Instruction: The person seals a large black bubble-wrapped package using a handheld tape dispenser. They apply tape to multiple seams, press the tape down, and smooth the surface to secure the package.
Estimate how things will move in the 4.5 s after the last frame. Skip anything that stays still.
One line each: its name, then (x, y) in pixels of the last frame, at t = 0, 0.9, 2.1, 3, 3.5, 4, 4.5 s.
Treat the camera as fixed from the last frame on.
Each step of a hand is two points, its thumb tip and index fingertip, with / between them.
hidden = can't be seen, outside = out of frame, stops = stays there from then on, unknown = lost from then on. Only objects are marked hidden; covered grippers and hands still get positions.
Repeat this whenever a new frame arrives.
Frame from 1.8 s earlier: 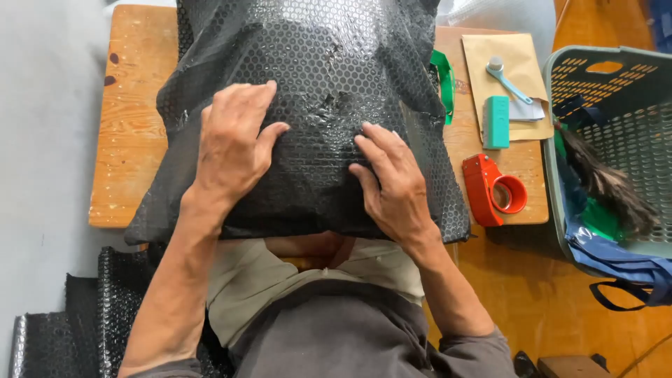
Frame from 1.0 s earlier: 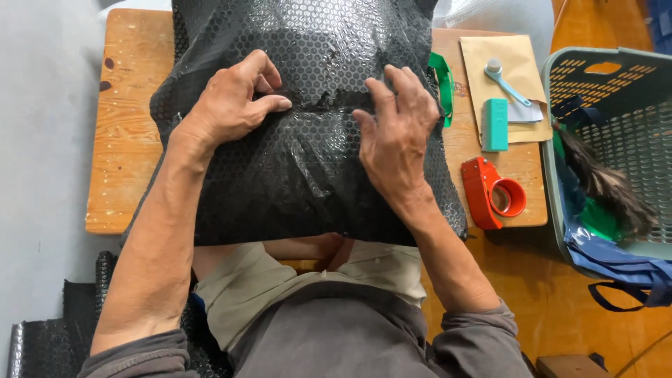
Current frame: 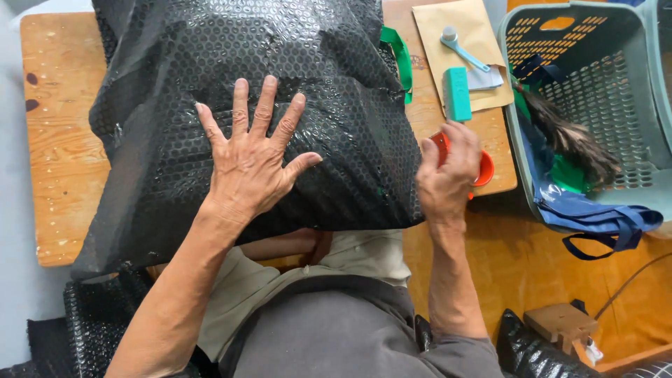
red tape dispenser: (464, 163) (434, 209) (338, 245) (331, 262) (335, 264) (334, 259) (364, 260)
left hand: (319, 158)/(303, 96) (323, 162)/(302, 95) (305, 203)/(291, 174) (293, 211)/(271, 181) (292, 211)/(271, 180) (298, 225)/(268, 190) (340, 274)/(356, 257)
right hand: (428, 138)/(442, 126) (441, 228)/(441, 212) (337, 285)/(349, 248) (328, 289)/(347, 262) (328, 293)/(351, 269) (328, 283)/(350, 265) (337, 280)/(365, 272)

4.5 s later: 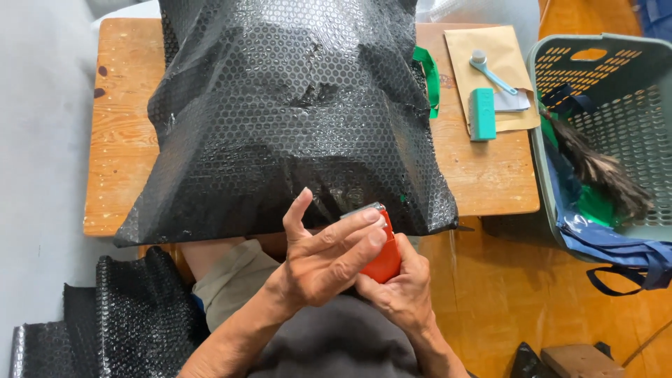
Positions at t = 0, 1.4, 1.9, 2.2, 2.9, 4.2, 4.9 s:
red tape dispenser: (382, 252) (506, 185) (506, 191) stops
piece of clear tape: hidden (348, 162) (380, 191) (376, 197) (392, 201) (348, 84) (335, 82)
left hand: (361, 252)/(377, 236) (256, 191)/(316, 140) (303, 245)/(338, 166) (304, 259)/(331, 170) (329, 132)/(304, 91) (334, 86)/(324, 51) (330, 78)/(318, 46)
right hand: (354, 271)/(381, 266) (478, 194)/(508, 199) (415, 192)/(405, 177) (381, 198)/(377, 195) (413, 200)/(426, 194) (352, 79)/(361, 73) (337, 78)/(346, 69)

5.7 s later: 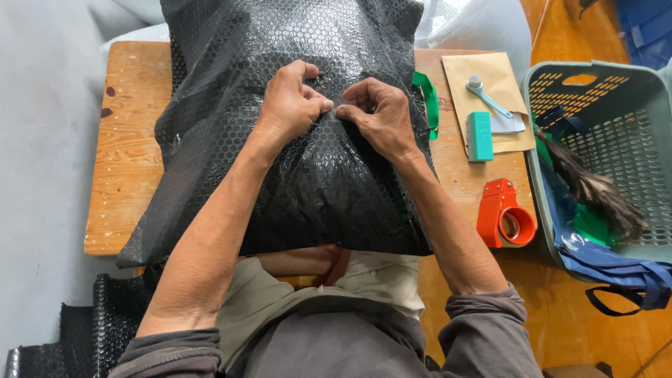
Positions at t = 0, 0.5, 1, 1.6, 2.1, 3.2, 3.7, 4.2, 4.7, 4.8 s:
red tape dispenser: (503, 214) (503, 214) (503, 214) (503, 214) (503, 214) (503, 214) (498, 203) (504, 213) (452, 268) (424, 271)
black bubble-wrapped package: (292, 128) (292, 127) (295, 126) (292, 127) (294, 127) (298, 152) stops
left hand: (333, 103)/(319, 73) (332, 103)/(319, 72) (332, 112)/(304, 57) (331, 121)/(286, 61) (321, 114)/(287, 63) (367, 140)/(360, 97) (377, 168)/(345, 105) (378, 166)/(357, 100) (395, 226)/(391, 183) (367, 227)/(378, 191)
right hand: (335, 110)/(344, 100) (334, 109)/(362, 75) (331, 101)/(371, 72) (335, 82)/(375, 57) (327, 125)/(360, 84) (397, 97)/(421, 87) (472, 211)/(511, 209) (483, 224)/(505, 229) (454, 295)/(451, 267) (428, 298)/(429, 266)

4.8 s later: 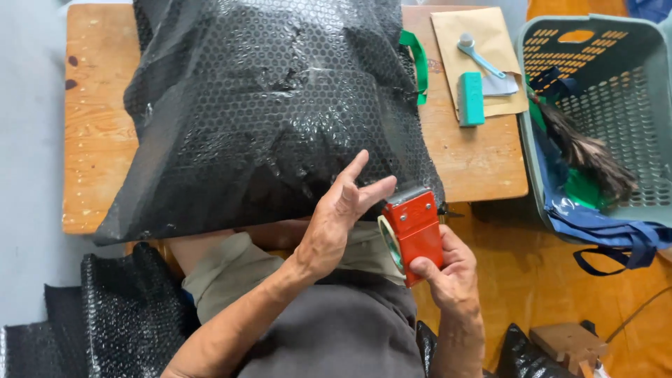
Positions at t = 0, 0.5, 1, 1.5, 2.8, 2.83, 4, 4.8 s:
red tape dispenser: (412, 235) (356, 248) (345, 249) (343, 253) (340, 250) (340, 250) (367, 268) (361, 257)
left hand: (347, 188)/(362, 154) (332, 201)/(314, 172) (320, 197)/(297, 168) (318, 198)/(297, 168) (314, 201)/(284, 166) (315, 202)/(286, 167) (349, 239)/(367, 246) (330, 221)/(351, 235)
right hand: (415, 262)/(417, 231) (355, 277)/(362, 259) (329, 289)/(357, 266) (333, 289)/(352, 266) (328, 284)/(346, 266) (328, 283)/(345, 266) (340, 293)/(341, 261) (336, 283)/(336, 250)

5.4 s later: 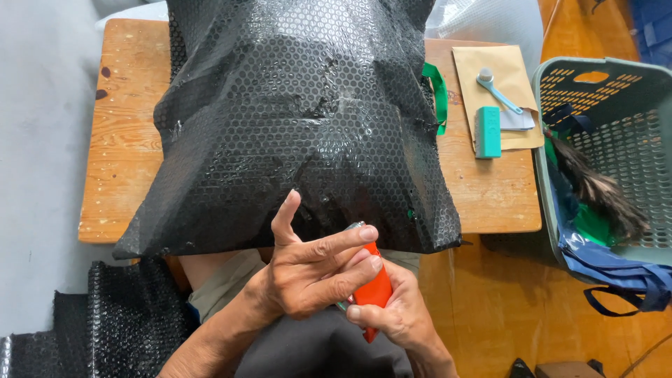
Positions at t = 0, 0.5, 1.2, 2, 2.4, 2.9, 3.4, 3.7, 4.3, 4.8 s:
red tape dispenser: (372, 283) (374, 271) (363, 267) (349, 225) (507, 183) (488, 194) (488, 200) stops
piece of clear tape: hidden hidden hidden hidden (320, 187) (339, 195) (345, 223) (346, 224) (341, 238) (336, 254)
left hand: (354, 255)/(374, 264) (341, 268)/(368, 262) (324, 262)/(355, 260) (335, 255)/(359, 242) (266, 263)/(286, 176) (245, 248)/(306, 179) (276, 292)/(313, 202) (279, 292)/(313, 203) (291, 306)/(306, 205) (279, 307)/(344, 241)
right hand: (346, 309)/(356, 294) (345, 298)/(359, 270) (334, 291)/(359, 274) (361, 245)/(360, 258) (472, 196)/(514, 203) (475, 190)/(512, 188) (369, 221)/(352, 212) (351, 223)/(352, 224) (346, 246)/(351, 246) (338, 267)/(343, 265)

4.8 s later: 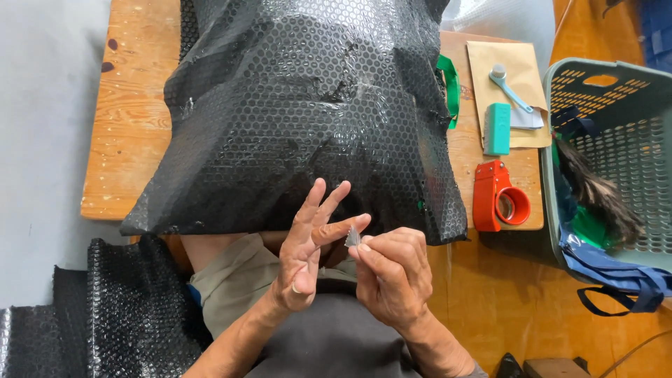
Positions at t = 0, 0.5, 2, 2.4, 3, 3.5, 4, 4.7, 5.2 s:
black bubble-wrapped package: (307, 119) (307, 119) (291, 109) stops
piece of clear tape: (353, 237) (351, 235) (332, 74) (309, 77) (302, 81) (298, 83) (295, 83) (303, 81) (296, 85)
left hand: (298, 285)/(360, 226) (301, 284)/(321, 182) (301, 84)/(301, 64) (289, 79)/(292, 51) (290, 78)/(289, 50) (289, 78)/(289, 49) (286, 75)/(290, 43) (285, 87)/(275, 32) (281, 82)/(275, 36)
right hand: (354, 250)/(360, 248) (350, 253)/(354, 250) (342, 68)/(350, 62) (307, 69)/(322, 21) (302, 74)/(318, 30) (297, 77)/(314, 36) (295, 85)/(312, 42) (302, 49)/(349, 3) (290, 110)/(314, 54)

